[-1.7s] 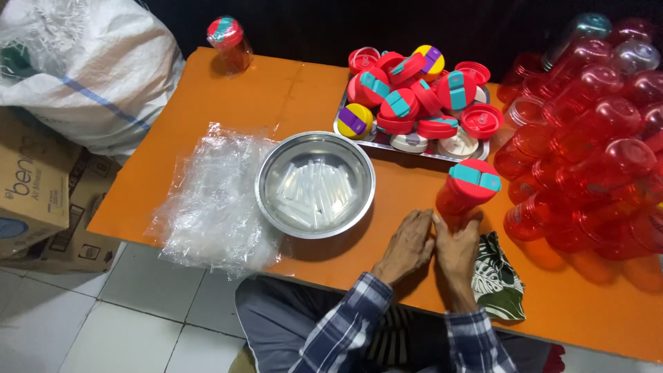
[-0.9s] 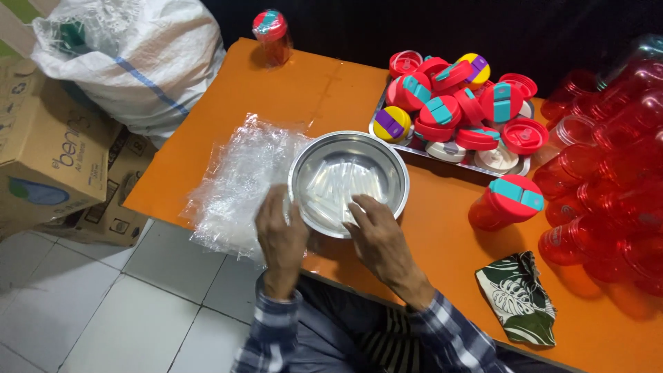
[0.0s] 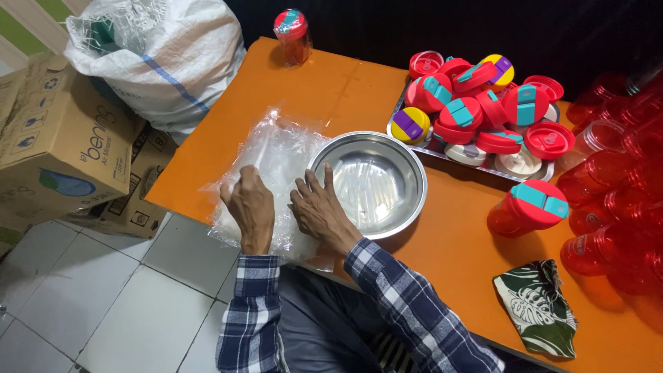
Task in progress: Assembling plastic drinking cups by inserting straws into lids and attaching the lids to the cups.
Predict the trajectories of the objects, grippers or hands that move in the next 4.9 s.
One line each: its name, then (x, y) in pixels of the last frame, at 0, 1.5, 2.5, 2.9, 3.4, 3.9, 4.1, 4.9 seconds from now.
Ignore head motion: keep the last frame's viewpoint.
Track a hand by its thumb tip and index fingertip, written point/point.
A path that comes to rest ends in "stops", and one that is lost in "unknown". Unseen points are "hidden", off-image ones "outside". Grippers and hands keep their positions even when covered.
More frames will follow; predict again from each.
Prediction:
clear plastic bag: (267, 186) (419, 206) (431, 227) (442, 241) (446, 238) (448, 242) (449, 241) (438, 247)
left hand: (254, 173)/(256, 171) (384, 180)/(381, 162) (432, 192)/(428, 192) (431, 191)/(399, 164) (432, 191)/(428, 194) (434, 199)/(427, 193) (449, 208)/(443, 203) (441, 192)/(438, 188)
right hand: (291, 206)/(295, 196) (454, 231)/(447, 217) (415, 260)/(452, 201) (476, 225)/(461, 205) (478, 229)/(471, 230) (473, 234)/(499, 212) (446, 227)/(454, 209) (456, 255)/(446, 228)

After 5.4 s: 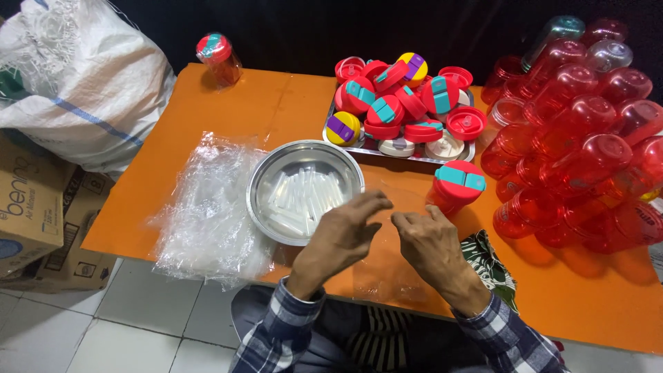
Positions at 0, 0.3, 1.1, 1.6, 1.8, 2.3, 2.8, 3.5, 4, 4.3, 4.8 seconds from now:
red cup with red and teal lid: (455, 188) (455, 188) (455, 188) (455, 188) (455, 188) (451, 185) (444, 150) (416, 165) (416, 156) (427, 157) (432, 181)
clear plastic bag: (383, 240) (380, 245) (384, 248) (383, 234) (391, 229) (397, 230) (392, 236) (397, 249) (403, 249) (401, 248) (397, 258)
left hand: (380, 223)/(392, 206) (379, 229)/(381, 226) (389, 243)/(390, 242) (390, 223)/(385, 224) (393, 214)/(390, 216) (398, 211)/(391, 210) (402, 214)/(390, 212) (401, 212)/(394, 217) (409, 221)/(403, 224) (404, 217)/(399, 219) (415, 224)/(410, 228)
right hand: (407, 222)/(396, 221) (395, 232)/(389, 219) (399, 215)/(389, 209) (425, 176)/(420, 165) (451, 206)/(453, 152) (445, 203)/(452, 156) (434, 171)/(447, 107) (394, 168)/(419, 134) (395, 156)/(428, 123) (424, 140)/(440, 122) (414, 187)/(426, 142)

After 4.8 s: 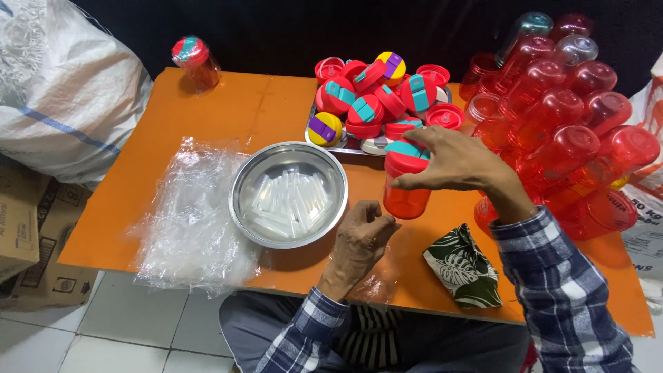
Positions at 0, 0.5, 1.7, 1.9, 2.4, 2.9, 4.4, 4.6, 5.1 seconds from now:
red cup with red and teal lid: (407, 178) (397, 179) (384, 194) (386, 193) (392, 193) (398, 194) (398, 199) (399, 195) (395, 201)
clear plastic bag: (380, 256) (383, 248) (386, 237) (386, 236) (386, 233) (389, 227) (390, 218) stops
left hand: (396, 221)/(392, 226) (395, 217)/(386, 214) (412, 221)/(343, 166) (404, 220)/(333, 168) (396, 227)/(346, 161) (376, 187)/(378, 181) (411, 232)/(394, 180) (412, 233)/(388, 174) (400, 223)/(384, 186)
right hand: (393, 185)/(404, 140) (386, 179)/(405, 146) (373, 212)/(396, 163) (377, 220)/(386, 159) (389, 220)/(384, 155) (393, 223)/(393, 157) (394, 224)/(392, 161) (396, 222)/(396, 159) (389, 224)/(394, 163)

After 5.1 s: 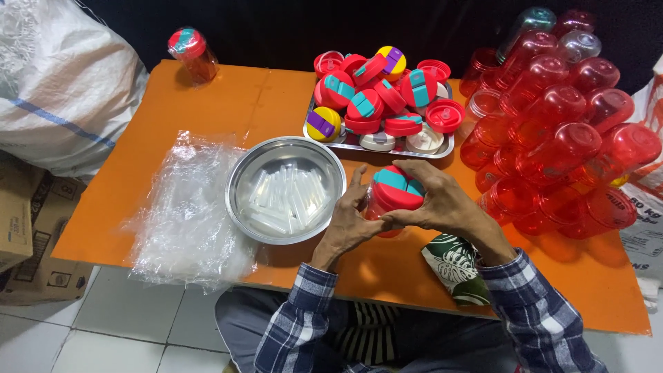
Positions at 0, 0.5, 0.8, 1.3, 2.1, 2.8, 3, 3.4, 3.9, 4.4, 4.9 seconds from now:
red cup with red and teal lid: (394, 199) (390, 200) (385, 208) stops
left hand: (399, 221)/(383, 183) (407, 226)/(376, 168) (403, 233)/(373, 179) (395, 240)/(372, 176) (383, 202)/(384, 178) (390, 204)/(382, 184) (391, 204)/(378, 185) (393, 205)/(367, 185) (396, 202)/(367, 188) (373, 200)/(355, 190) (363, 210)/(363, 211)
right hand: (387, 222)/(394, 160) (384, 227)/(388, 164) (383, 240)/(381, 181) (404, 218)/(404, 187) (407, 214)/(400, 203) (412, 211)/(409, 213) (418, 206)/(413, 210) (414, 215)/(412, 222) (412, 216)/(409, 223) (420, 210)/(420, 218) (374, 221)/(376, 196)

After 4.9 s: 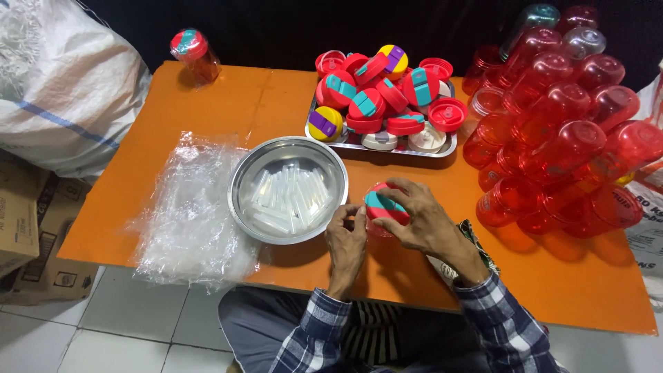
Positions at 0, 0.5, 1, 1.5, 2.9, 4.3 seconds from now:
left hand: (364, 209)/(365, 210) (361, 210)/(362, 213) (353, 207)/(356, 206) (367, 202)/(362, 206) (388, 205)/(362, 172) (401, 239)/(389, 213)
right hand: (375, 220)/(378, 194) (382, 226)/(375, 188) (388, 229)/(376, 194) (380, 234)/(389, 189) (401, 182)/(400, 183) (415, 195)/(414, 217)

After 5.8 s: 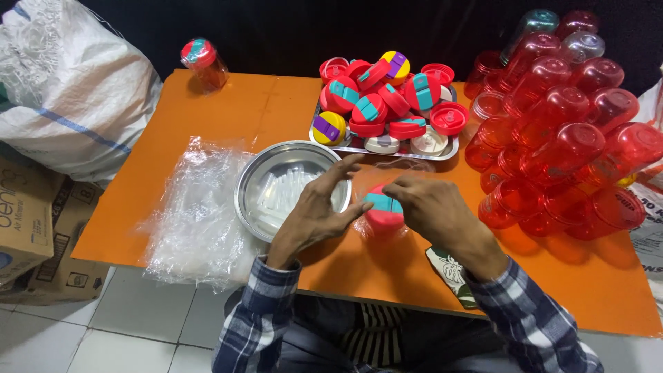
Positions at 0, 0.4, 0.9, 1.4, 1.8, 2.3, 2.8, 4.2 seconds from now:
left hand: (371, 206)/(365, 151) (383, 245)/(356, 185) (394, 233)/(376, 188) (387, 237)/(360, 186) (366, 230)/(381, 203) (362, 204)/(362, 198) (365, 196)/(364, 195) (387, 218)/(382, 178)
right hand: (403, 190)/(390, 195) (388, 225)/(396, 206) (389, 229)/(387, 188) (383, 198)/(383, 197) (418, 226)/(401, 205) (423, 209)/(417, 207) (430, 204)/(419, 201) (396, 221)/(404, 168)

